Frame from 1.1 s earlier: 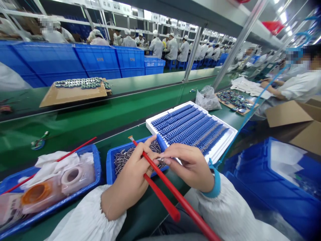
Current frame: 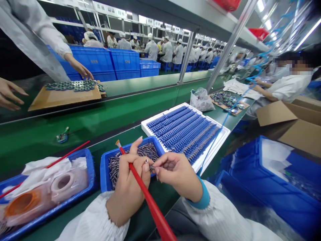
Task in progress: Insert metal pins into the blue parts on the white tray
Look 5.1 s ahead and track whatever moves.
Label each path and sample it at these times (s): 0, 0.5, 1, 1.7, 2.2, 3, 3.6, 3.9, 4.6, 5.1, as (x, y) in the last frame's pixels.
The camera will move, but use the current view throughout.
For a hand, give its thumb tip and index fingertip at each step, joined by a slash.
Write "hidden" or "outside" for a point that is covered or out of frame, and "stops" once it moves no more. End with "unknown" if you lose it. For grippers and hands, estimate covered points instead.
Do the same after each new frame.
pair of red-handled brushes: (147, 195) (136, 192) (132, 190) (148, 181) (157, 176) (159, 176) (162, 179) (165, 185) (140, 122) (147, 100)
small metal pins: (152, 167) (147, 166) (145, 169) (178, 142) (176, 146) (175, 147) (173, 147) hidden hidden hidden
left hand: (144, 164)/(153, 164) (142, 165)/(152, 163) (138, 167)/(148, 168) unknown
right hand: (153, 171)/(153, 170) (148, 173)/(150, 166) (142, 172)/(143, 175) (180, 141)/(176, 141) (177, 146)/(177, 147) (177, 147)/(176, 148) (175, 146)/(175, 148) (169, 156)/(167, 150) (181, 146)/(179, 147) (178, 146)/(176, 148)

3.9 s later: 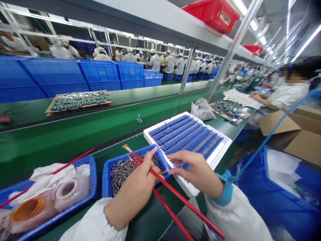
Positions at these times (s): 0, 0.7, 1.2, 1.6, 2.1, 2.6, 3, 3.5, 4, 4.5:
pair of red-handled brushes: (167, 195) (143, 131) (150, 109) (155, 111) (158, 112) (150, 90) (163, 123) (166, 165) (154, 186) hidden
green circuit board with wires: (139, 120) (139, 120) hidden hidden hidden hidden hidden (170, 154) (161, 157) outside
left hand: (152, 169)/(160, 157) (136, 129)/(142, 129) (154, 113)/(154, 109) (158, 115)/(158, 111) (162, 114)/(162, 111) (153, 94)/(155, 91) (156, 112)/(165, 114) (155, 151)/(162, 149) (149, 170)/(154, 164) unknown
right hand: (170, 165)/(168, 159) (182, 155)/(180, 156) (180, 155)/(178, 158) (178, 157)/(176, 159) (177, 158)/(176, 159) (176, 157)/(176, 157) (177, 137)/(182, 122) (173, 166)/(182, 155) (163, 169)/(159, 156) outside

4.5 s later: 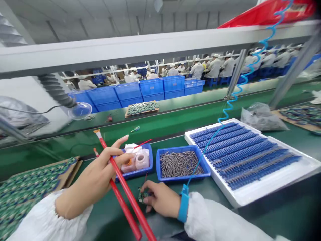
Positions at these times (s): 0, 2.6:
green circuit board with wires: (136, 129) (177, 156)
left hand: (118, 164)/(135, 156) (168, 147)/(188, 149)

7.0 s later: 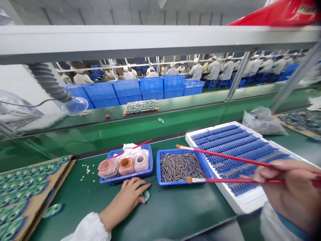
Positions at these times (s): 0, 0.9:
pair of red-handled brushes: (246, 170) (221, 185)
green circuit board with wires: (146, 195) outside
left hand: (144, 199)/(149, 186) outside/(140, 227)
right hand: (293, 174)/(273, 168) (289, 180)/(267, 176)

